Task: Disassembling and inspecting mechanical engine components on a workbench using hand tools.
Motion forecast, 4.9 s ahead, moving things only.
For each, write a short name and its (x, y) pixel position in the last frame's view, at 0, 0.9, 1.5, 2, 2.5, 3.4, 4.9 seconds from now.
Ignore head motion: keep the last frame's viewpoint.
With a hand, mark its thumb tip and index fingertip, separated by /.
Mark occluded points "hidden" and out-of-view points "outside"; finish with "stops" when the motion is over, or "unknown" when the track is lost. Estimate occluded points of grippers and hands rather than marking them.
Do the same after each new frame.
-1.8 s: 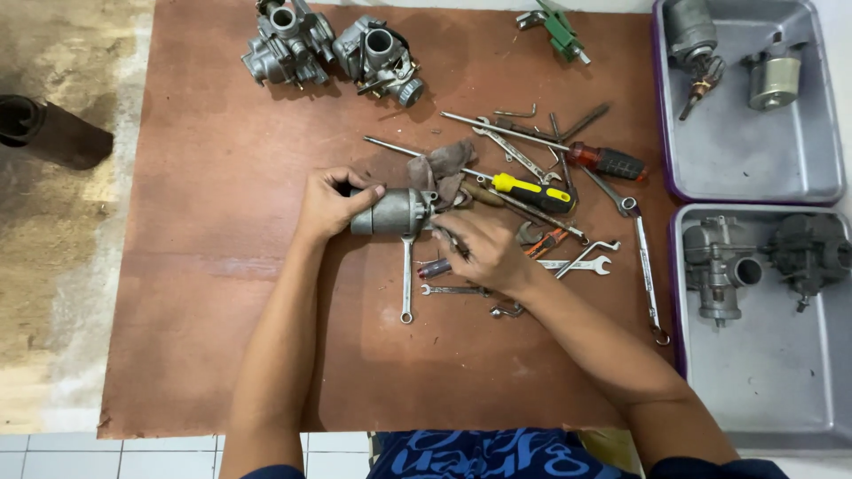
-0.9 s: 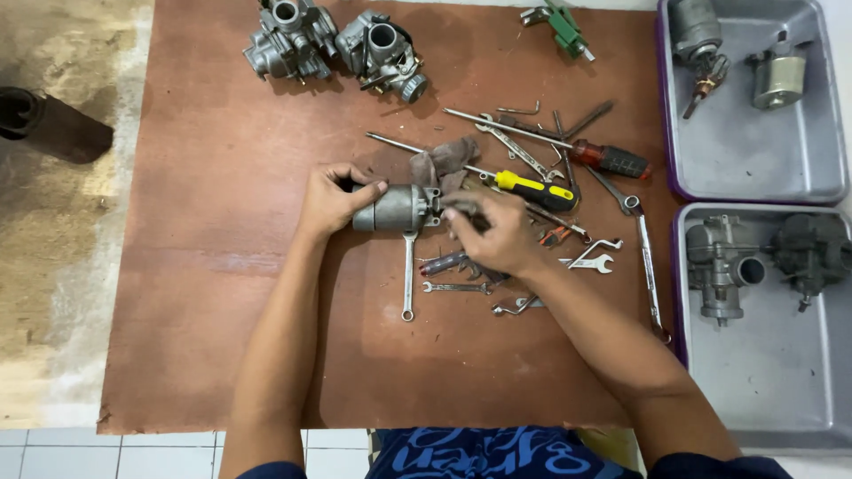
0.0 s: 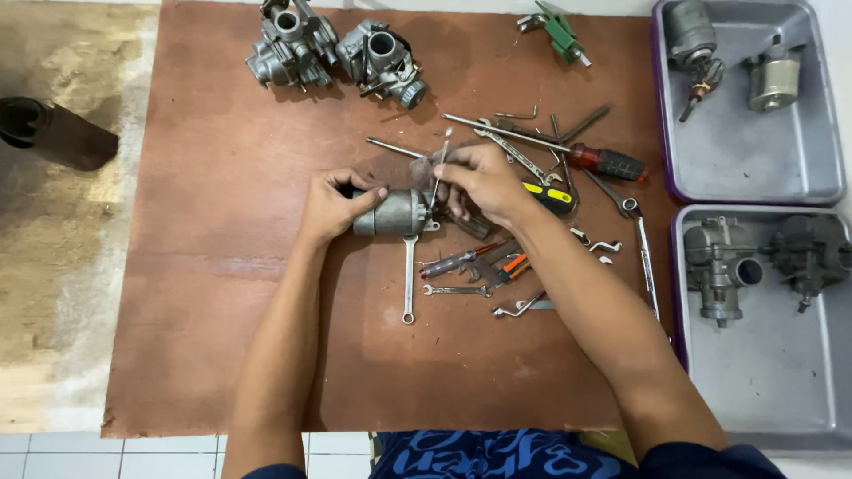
small silver wrench: (439, 170) (453, 198) (465, 205) (446, 239) (436, 172) (441, 246) (449, 236)
right hand: (437, 169)/(440, 175) (433, 205)/(444, 217) (446, 202)/(448, 213) (441, 240)/(436, 228) (434, 172)/(440, 179) (440, 248)/(437, 234) (441, 232)/(434, 223)

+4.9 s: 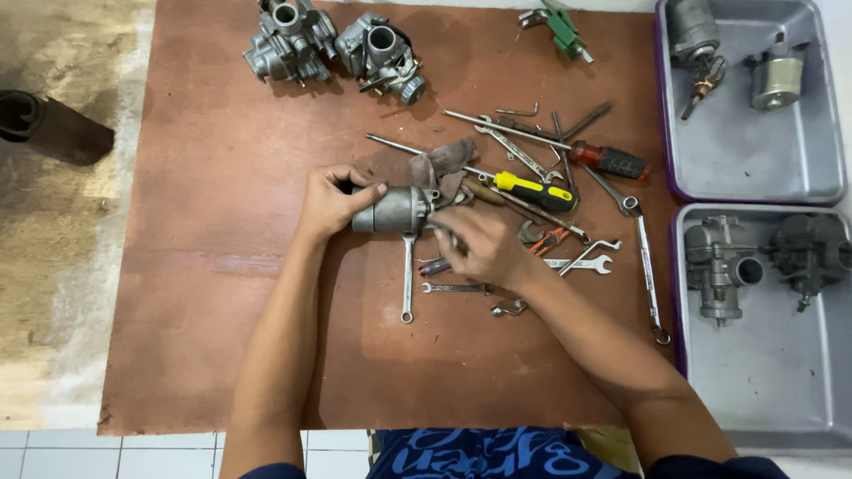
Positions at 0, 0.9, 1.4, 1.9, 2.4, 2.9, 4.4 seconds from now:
small silver wrench: (447, 233) (464, 213) (437, 247) (434, 249) (430, 248) (439, 176) (462, 211)
right hand: (439, 229)/(432, 220) (450, 208)/(444, 205) (432, 248)/(431, 230) (436, 239)/(436, 223) (443, 193)/(445, 195) (437, 173)/(442, 184) (454, 207)/(448, 199)

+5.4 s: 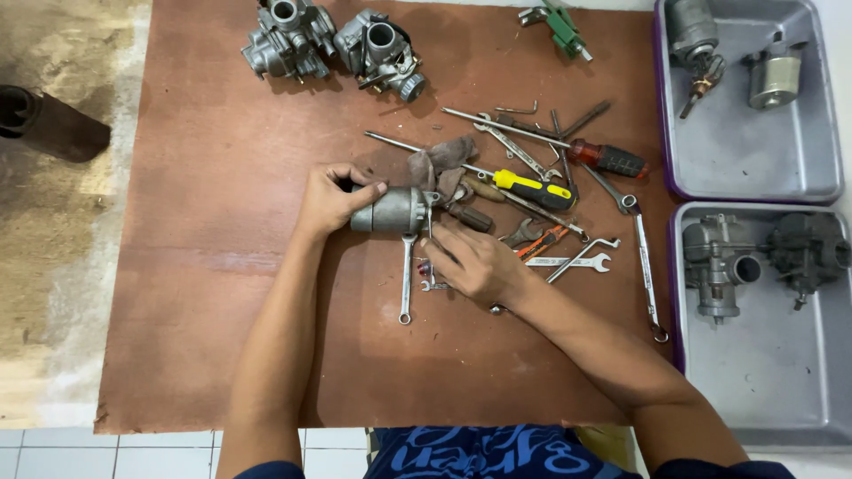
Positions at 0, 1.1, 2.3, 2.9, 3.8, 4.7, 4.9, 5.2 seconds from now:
small silver wrench: (431, 249) (461, 218) (459, 220) (437, 247) (448, 230) (457, 228) (439, 237) (434, 246)
right hand: (436, 261)/(422, 242) (449, 212)/(445, 211) (444, 213)/(443, 211) (433, 260)/(431, 238) (436, 227)/(433, 221) (442, 224)/(441, 213) (438, 241)/(434, 228) (435, 258)/(427, 239)

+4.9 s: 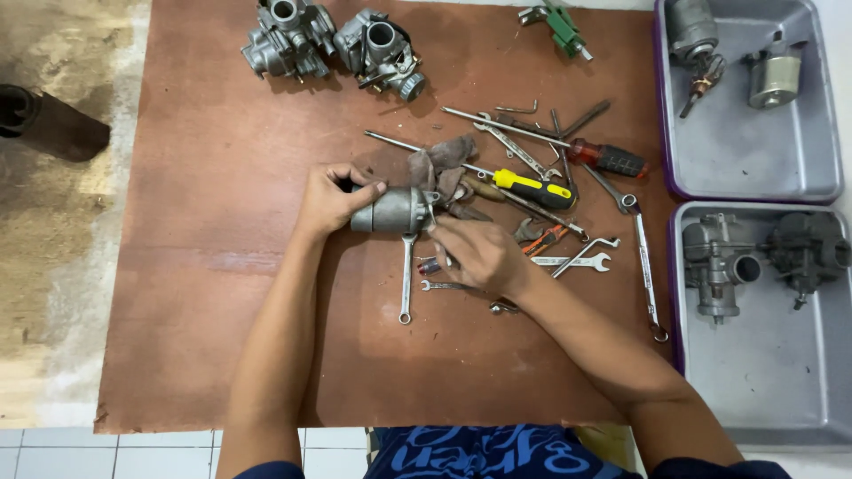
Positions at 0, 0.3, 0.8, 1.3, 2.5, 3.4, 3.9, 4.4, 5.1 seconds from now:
small silver wrench: (439, 238) (434, 247) (430, 248) (429, 249) (438, 235) (439, 232) (445, 233) (440, 235) (449, 200)
left hand: (380, 192)/(368, 190) (380, 193)/(370, 191) (382, 193)/(370, 191) (380, 193)/(371, 192) (391, 214)/(389, 179) (386, 189)/(382, 182) stops
right hand: (438, 242)/(435, 229) (436, 259)/(428, 240) (432, 259)/(421, 244) (432, 258)/(421, 247) (445, 250)/(432, 228) (440, 243)/(430, 226) (440, 239)/(434, 222) (435, 240)/(429, 224) (435, 205)/(435, 198)

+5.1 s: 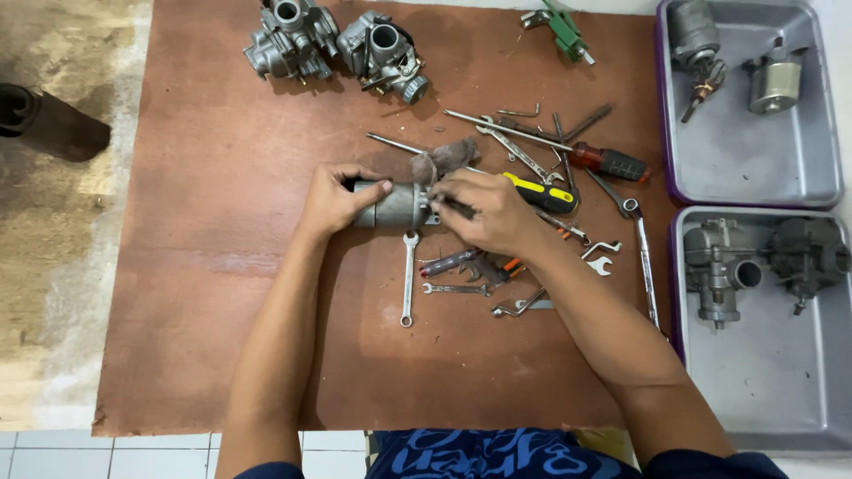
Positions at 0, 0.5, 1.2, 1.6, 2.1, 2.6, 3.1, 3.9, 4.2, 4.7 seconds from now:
small silver wrench: (450, 201) (431, 166) (456, 219) (435, 226) (441, 171) (468, 199) (465, 226) (448, 243) (441, 244) (433, 244)
left hand: (386, 191)/(383, 182) (386, 196)/(383, 184) (387, 197)/(382, 186) (387, 198)/(384, 185) (389, 202)/(384, 188) (388, 200)/(384, 186) (388, 200)/(383, 185) (353, 149)/(377, 193) (367, 148)/(366, 194) (374, 161)/(378, 195)
right hand: (436, 205)/(437, 199) (432, 168)/(434, 169) (443, 218)/(442, 210) (433, 224)/(432, 215) (441, 170)/(441, 171) (454, 203)/(447, 193) (453, 221)/(452, 216) (437, 242)/(442, 233) (433, 249)/(435, 234) (431, 258)/(418, 238)

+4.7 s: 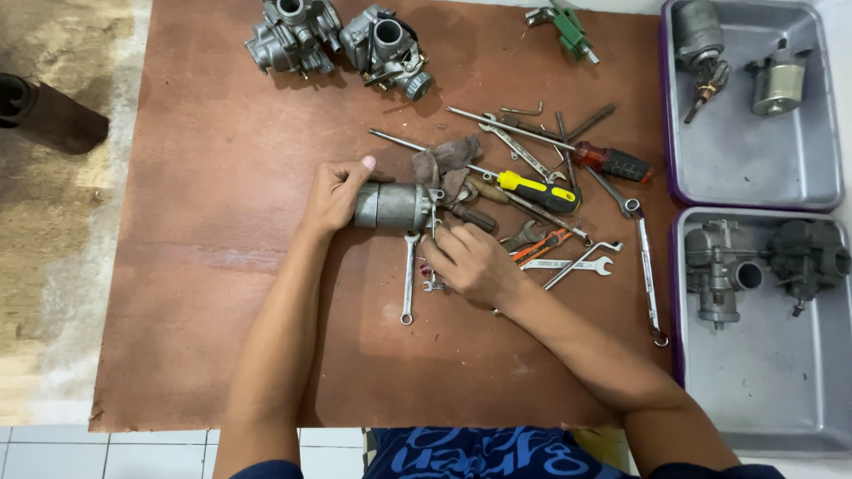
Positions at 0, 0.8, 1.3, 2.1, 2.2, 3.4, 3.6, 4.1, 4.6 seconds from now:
small silver wrench: (434, 243) (440, 172) (448, 174) (445, 251) (441, 251) (444, 239) (428, 245) (435, 232) (456, 227)
left hand: (375, 159)/(378, 193) (386, 183)/(381, 189) (372, 157)/(373, 194) (373, 160)/(383, 191) (373, 161)/(383, 191) (388, 173)/(374, 196) stops
right hand: (432, 258)/(419, 237) (435, 152)/(435, 171) (439, 156)/(447, 173) (427, 245)/(429, 233) (426, 250)/(428, 234) (432, 237)/(431, 227) (424, 254)/(415, 239) (432, 225)/(433, 228) (443, 223)/(440, 219)

